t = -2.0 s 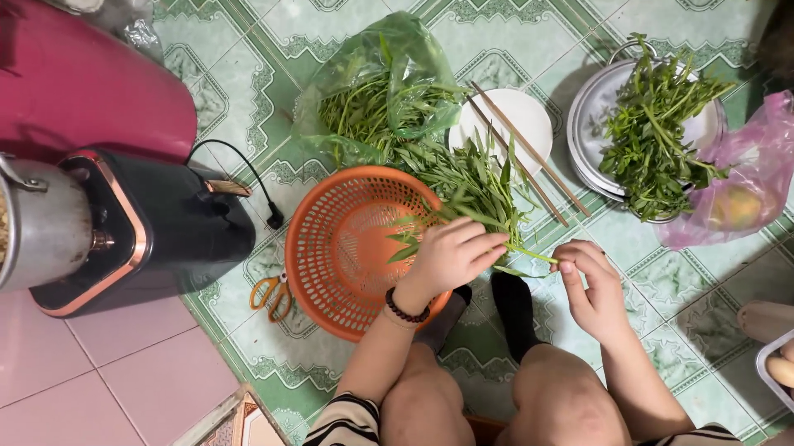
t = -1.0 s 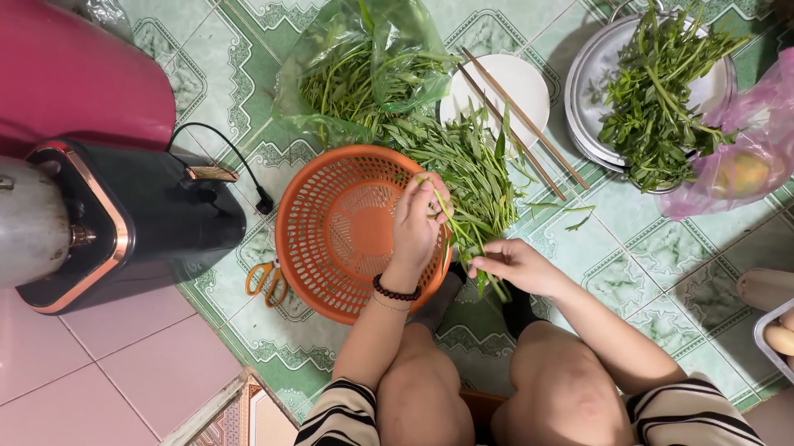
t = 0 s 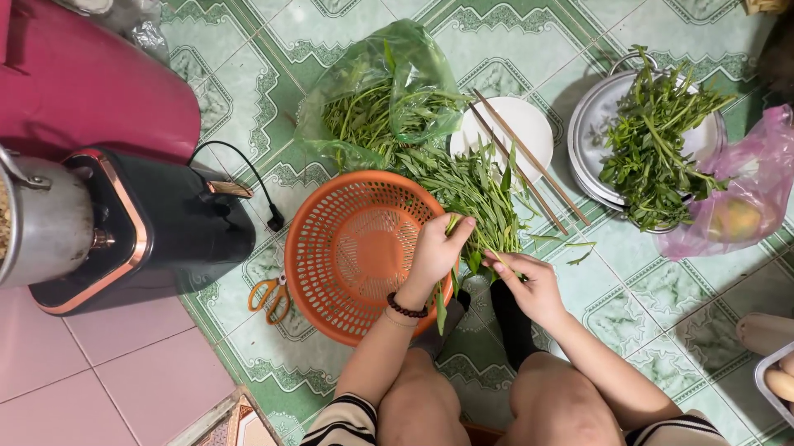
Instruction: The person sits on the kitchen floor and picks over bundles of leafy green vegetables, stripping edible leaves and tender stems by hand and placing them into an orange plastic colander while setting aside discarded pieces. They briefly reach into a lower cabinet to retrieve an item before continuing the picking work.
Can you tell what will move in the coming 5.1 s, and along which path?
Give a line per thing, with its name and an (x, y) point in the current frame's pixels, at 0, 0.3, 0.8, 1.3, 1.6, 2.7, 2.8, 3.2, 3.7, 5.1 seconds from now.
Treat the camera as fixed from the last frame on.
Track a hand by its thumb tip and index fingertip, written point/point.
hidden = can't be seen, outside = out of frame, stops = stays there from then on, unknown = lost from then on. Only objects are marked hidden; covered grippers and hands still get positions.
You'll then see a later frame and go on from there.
handful of water spinach sprigs: (452, 258) (458, 260) (455, 272) (430, 274) (427, 273) (467, 267) (471, 286) (443, 262) (435, 257) (423, 213)
left hand: (472, 219)/(469, 233) (475, 230)/(481, 231) (489, 260)/(484, 263) (441, 223)/(436, 239) (438, 229)/(437, 243) (497, 256)/(497, 252) (479, 236)/(483, 237) (441, 212)/(445, 219) (438, 214)/(442, 219) (483, 222)/(497, 198)
right hand: (497, 266)/(489, 252) (487, 279)/(484, 256) (509, 270)/(506, 259) (532, 233)/(536, 221) (537, 221)/(536, 221) (509, 273)/(513, 266) (515, 271)/(524, 275) (535, 254)/(544, 250) (529, 234)/(531, 234) (552, 227)/(550, 216)

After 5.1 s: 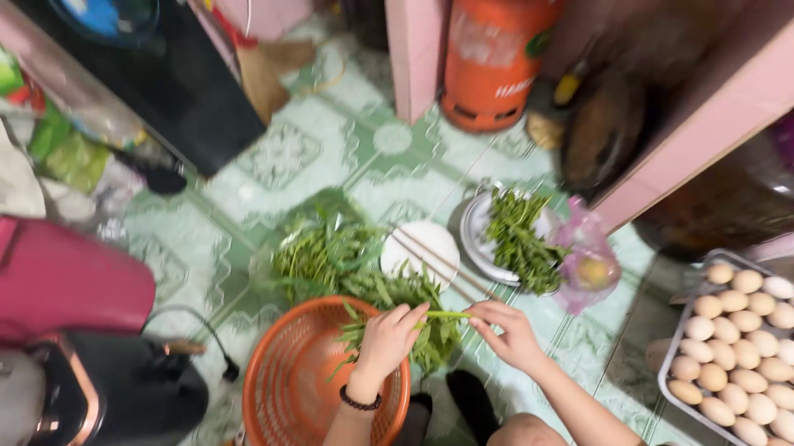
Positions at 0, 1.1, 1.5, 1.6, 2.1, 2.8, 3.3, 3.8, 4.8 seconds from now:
handful of water spinach sprigs: (370, 332) (350, 326) (382, 332) (373, 339) (388, 365) (371, 361) (391, 352) (362, 335) (389, 346)
water spinach stem: hidden (434, 251) (455, 281) (451, 287) hidden hidden hidden hidden hidden
water spinach stem: hidden hidden hidden hidden hidden hidden (458, 281) (434, 312) hidden
left hand: (421, 329)/(426, 306) (321, 262)/(334, 268) (438, 298)/(433, 288) (443, 297)/(436, 286) (377, 296)/(387, 299) (365, 311)/(372, 319) (367, 307)/(374, 310) (425, 333)/(427, 311) (410, 328)/(408, 324)
right hand: (474, 321)/(470, 312) (474, 261)/(468, 264) (485, 290)/(478, 280) (481, 296)/(476, 287) (500, 296)/(501, 301) (469, 333)/(471, 330) (488, 307)/(485, 305) (475, 323)/(472, 325) (454, 323)/(450, 331)

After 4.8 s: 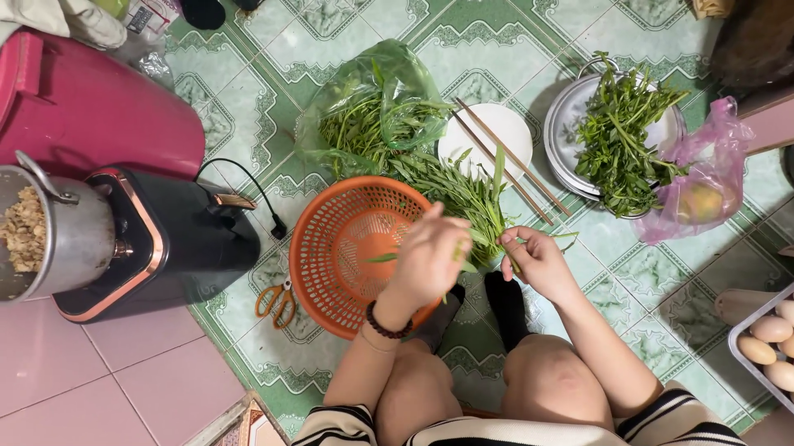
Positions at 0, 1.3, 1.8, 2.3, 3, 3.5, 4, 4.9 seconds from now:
handful of water spinach sprigs: (434, 258) (448, 267) (431, 260) (423, 259) (399, 241) (390, 235) (397, 242) (432, 238)
left hand: (461, 242)/(461, 237) (461, 229)/(463, 227) (429, 219)/(434, 224) (430, 213)/(437, 220) (463, 238)/(457, 233) (466, 248)/(473, 234) (474, 259)/(472, 249) (414, 213)/(422, 217)
right hand: (506, 237)/(499, 244) (514, 254)/(502, 266) (524, 254)/(525, 250) (503, 233)/(506, 232) (532, 233)/(520, 222) (507, 258)/(499, 251) (493, 263)/(490, 256) (515, 234)/(514, 225)

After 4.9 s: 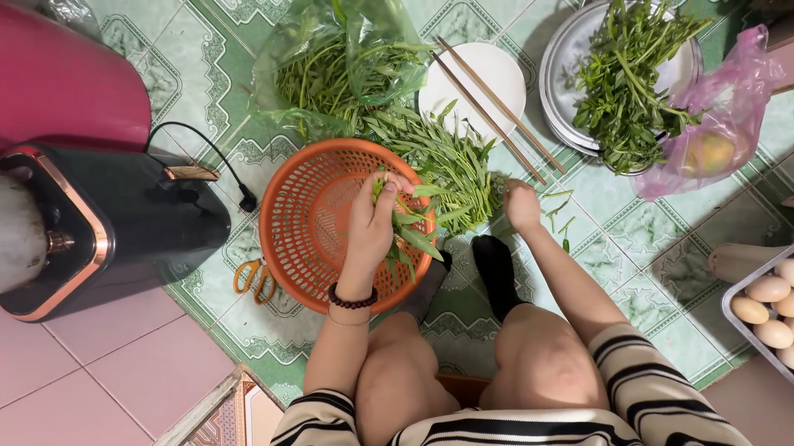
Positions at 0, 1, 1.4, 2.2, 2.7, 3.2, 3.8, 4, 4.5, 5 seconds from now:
handful of water spinach sprigs: (407, 223) (405, 228) (369, 224) (346, 236) (340, 219) stops
water spinach stem: hidden (496, 135) (475, 181) hidden hidden hidden hidden hidden hidden hidden
water spinach stem: hidden hidden hidden (462, 159) (457, 183) (469, 214) (469, 216) (450, 231) (403, 239) (394, 232)
left hand: (391, 183)/(401, 188) (402, 185)/(408, 190) (438, 199)/(434, 194) (365, 187)/(360, 186) (357, 180)/(352, 169) (464, 216)/(465, 208) (469, 226)/(466, 222) (446, 217)/(448, 218) (390, 196)/(399, 205) (378, 192)/(387, 199)
right hand: (504, 193)/(504, 183) (551, 163)/(554, 155) (529, 192)/(532, 180) (545, 185)/(551, 179) (526, 201)/(529, 190) (494, 230)/(494, 218) (490, 229)/(488, 219) (491, 231)/(486, 221) (490, 212)/(494, 210) (494, 197)/(498, 197)

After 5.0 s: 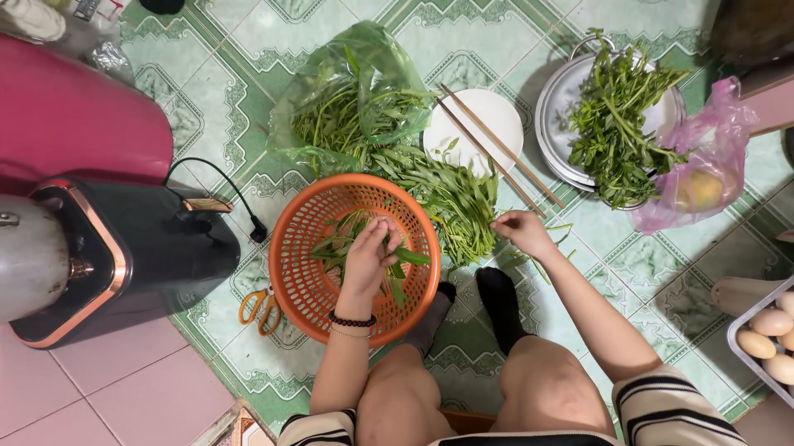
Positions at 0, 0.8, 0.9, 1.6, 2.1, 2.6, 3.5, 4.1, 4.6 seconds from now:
leafy water spinach sprig: hidden (463, 240) (464, 246) (405, 265) (389, 283) (376, 282) hidden hidden hidden
small bunch of water spinach: hidden hidden hidden hidden hidden hidden (486, 190) (470, 255) (478, 249)
left hand: (382, 224)/(391, 231) (464, 253)/(470, 239) (465, 257)/(472, 242) (392, 235)/(400, 242) (373, 228)/(381, 238) (367, 227)/(376, 236) (470, 258)/(469, 246) (505, 299)/(503, 290) (435, 260)/(432, 263)
right hand: (494, 227)/(497, 227) (497, 256)/(495, 248) (494, 263)/(492, 254) (513, 278)/(505, 271) (496, 234)/(499, 228) (499, 217)/(504, 218) (536, 223)/(535, 236) (524, 269)/(522, 281) (535, 252)/(530, 273)

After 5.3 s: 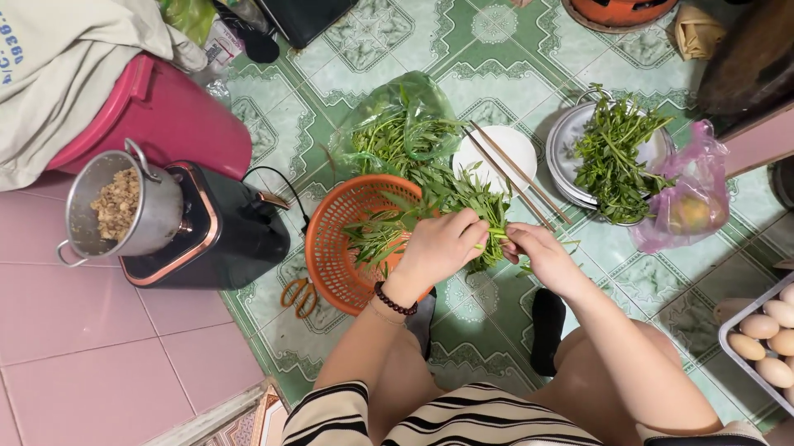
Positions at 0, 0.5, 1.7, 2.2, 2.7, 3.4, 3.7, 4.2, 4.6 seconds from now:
small bunch of water spinach: (457, 216) (425, 232) hidden hidden hidden hidden hidden hidden hidden
large bunch of water spinach: hidden hidden (464, 202) (464, 202) (464, 202) (468, 203) (468, 203) (475, 170) (497, 134)
left hand: (484, 240)/(484, 225) (414, 177)/(416, 174) unknown
right hand: (511, 230)/(514, 251) (494, 215)/(495, 232) (481, 237)/(495, 237) (477, 235)/(493, 241) (478, 228)/(488, 238) (485, 216)/(487, 223) (479, 222)/(482, 229) (501, 192)/(504, 204) (538, 168)/(526, 185)

